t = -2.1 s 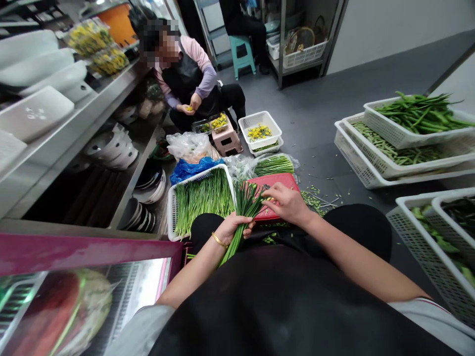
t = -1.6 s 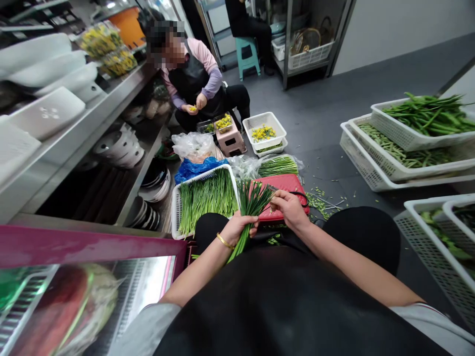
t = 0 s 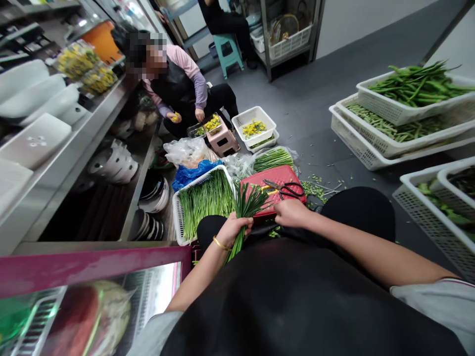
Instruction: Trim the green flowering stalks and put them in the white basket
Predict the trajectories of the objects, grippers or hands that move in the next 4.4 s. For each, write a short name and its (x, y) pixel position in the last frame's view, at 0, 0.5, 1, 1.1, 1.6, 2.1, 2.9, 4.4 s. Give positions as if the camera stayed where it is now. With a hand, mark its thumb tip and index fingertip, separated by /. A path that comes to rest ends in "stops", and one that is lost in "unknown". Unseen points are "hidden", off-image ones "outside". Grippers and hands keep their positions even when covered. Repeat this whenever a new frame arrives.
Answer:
left hand: (255, 220)/(248, 225) (260, 225)/(254, 227) (255, 219)/(249, 224) (252, 219)/(247, 224) (254, 222)/(247, 228) (258, 226)/(251, 229) (256, 226)/(250, 228) (257, 233)/(251, 233)
right hand: (277, 215)/(280, 218) (264, 199)/(264, 198) (275, 179)/(277, 188) (285, 172)/(285, 186) (279, 194)/(283, 198) (267, 205)/(269, 207) (263, 209)/(261, 208) (267, 206)/(264, 206)

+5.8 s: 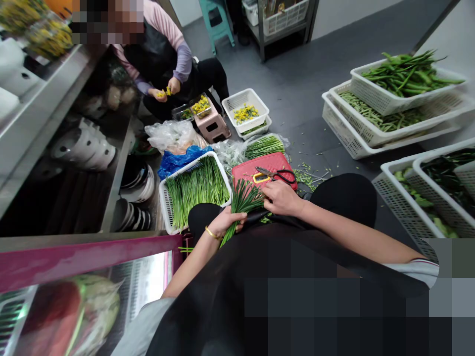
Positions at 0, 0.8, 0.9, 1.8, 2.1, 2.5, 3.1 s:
bunch of trimmed green stalks: (238, 210) (238, 211) (239, 211) (246, 217) (247, 218) (250, 218) (203, 206)
left hand: (250, 215)/(242, 217) (250, 216)/(243, 219) (250, 216)/(243, 219) (256, 227)/(254, 225) (257, 229)/(255, 228) (259, 228)/(253, 226) (218, 202)/(219, 205)
right hand: (264, 200)/(264, 201) (267, 203)/(270, 206) (266, 204)/(269, 206) (274, 222)/(281, 222) (285, 189)/(289, 200) (263, 193)/(263, 193) (294, 126)/(287, 152)

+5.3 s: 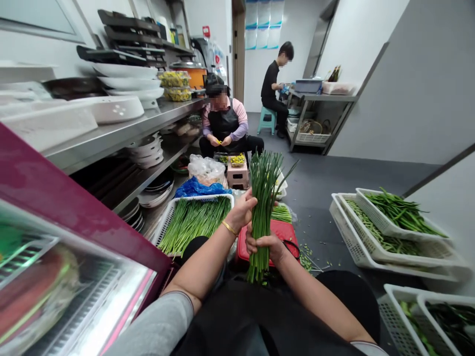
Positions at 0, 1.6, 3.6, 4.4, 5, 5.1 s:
bunch of trimmed green stalks: (260, 218) (223, 220) (180, 226) stops
left hand: (257, 201)/(264, 183) (227, 209)/(223, 206) (193, 215)/(185, 208) (269, 230)/(272, 220) stops
right hand: (257, 244)/(249, 233) (270, 230)/(269, 238) (257, 243)/(261, 251) (281, 216)/(278, 209) (280, 213)/(279, 214) (280, 212)/(279, 213)

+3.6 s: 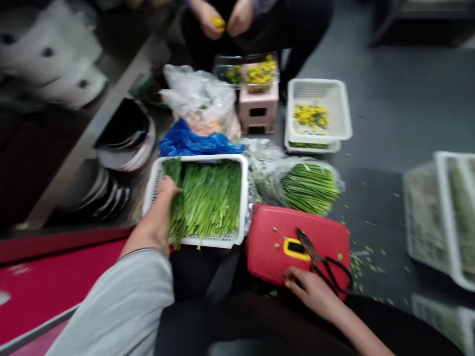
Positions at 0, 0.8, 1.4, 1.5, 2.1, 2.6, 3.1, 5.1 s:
bunch of green stalks with buds: hidden (316, 177) (317, 179) (317, 180) (333, 175) (362, 177) outside hidden
left hand: (186, 188)/(172, 177) (305, 242)/(313, 222) (301, 236)/(311, 224) (302, 236)/(312, 224) (304, 235)/(309, 226) (306, 235)/(309, 226) (333, 236)/(329, 216) unknown
right hand: (284, 280)/(287, 285) (323, 195)/(320, 180) (321, 187)/(318, 187) (322, 186)/(319, 186) (341, 180)/(337, 180) (391, 178)/(384, 178) outside unknown

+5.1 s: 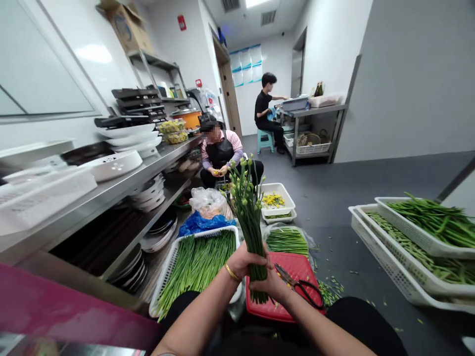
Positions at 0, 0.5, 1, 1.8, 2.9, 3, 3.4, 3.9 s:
bunch of green stalks with buds: (252, 232) (258, 251) (250, 266) (253, 273) (243, 275) (242, 275) (248, 280) (243, 272)
small handful of budded green stalks: hidden hidden hidden (394, 234) (398, 252) (346, 244) (296, 254) (428, 218)
left hand: (266, 264)/(266, 255) (271, 283)/(273, 268) (252, 302)/(248, 294) (252, 313)/(246, 309) (246, 314)/(242, 309) (245, 316)/(243, 310) (246, 328)/(247, 319) (247, 312)/(246, 306)

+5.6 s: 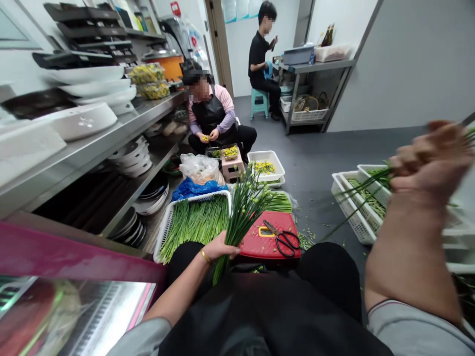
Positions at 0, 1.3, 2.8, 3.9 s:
small handful of budded green stalks: (386, 178) (341, 163) (330, 189) (343, 165)
left hand: (241, 253)/(240, 248) (241, 252)/(241, 248) (240, 231)/(239, 229) (243, 230)/(237, 229)
right hand: (392, 135)/(385, 142) (330, 132)/(327, 136) (322, 143)/(321, 149) (337, 124)/(339, 139)

